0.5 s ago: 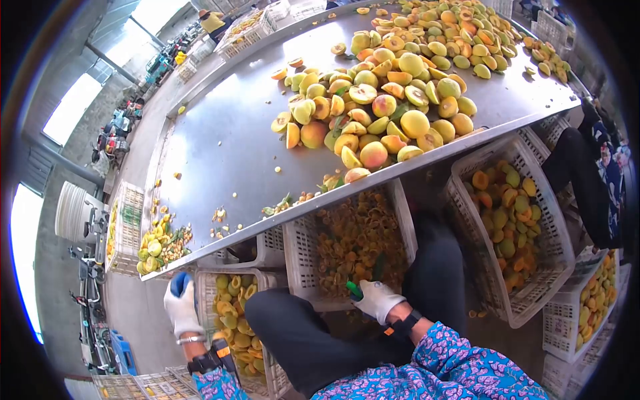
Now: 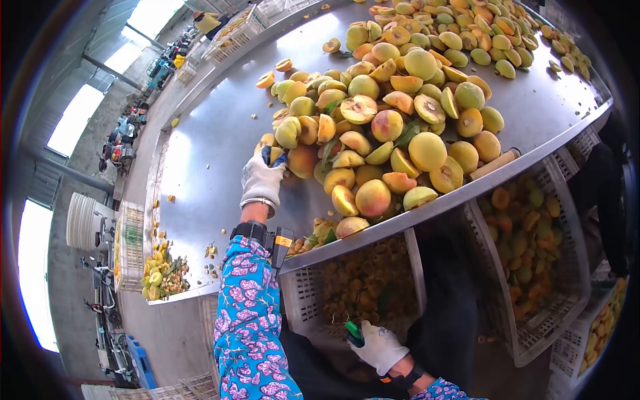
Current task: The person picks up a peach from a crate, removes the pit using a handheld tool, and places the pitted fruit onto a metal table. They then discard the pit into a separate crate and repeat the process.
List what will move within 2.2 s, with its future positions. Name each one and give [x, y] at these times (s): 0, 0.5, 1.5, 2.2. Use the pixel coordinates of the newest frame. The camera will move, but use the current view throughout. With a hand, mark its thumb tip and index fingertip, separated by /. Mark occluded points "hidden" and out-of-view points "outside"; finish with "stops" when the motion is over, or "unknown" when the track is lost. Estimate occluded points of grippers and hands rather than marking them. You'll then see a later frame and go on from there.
orange-red peach half: [276, 155] [246, 276] [258, 345] [270, 344]
green-handled pitting tool: [354, 333] [346, 311] [280, 352] [258, 352]
left hand: [281, 160]/[266, 150] [229, 294]/[235, 264] [229, 329]/[255, 323] [242, 325]/[275, 327]
right hand: [349, 341]/[363, 334] [337, 331]/[344, 325] [282, 368]/[289, 355] [270, 359]/[261, 345]

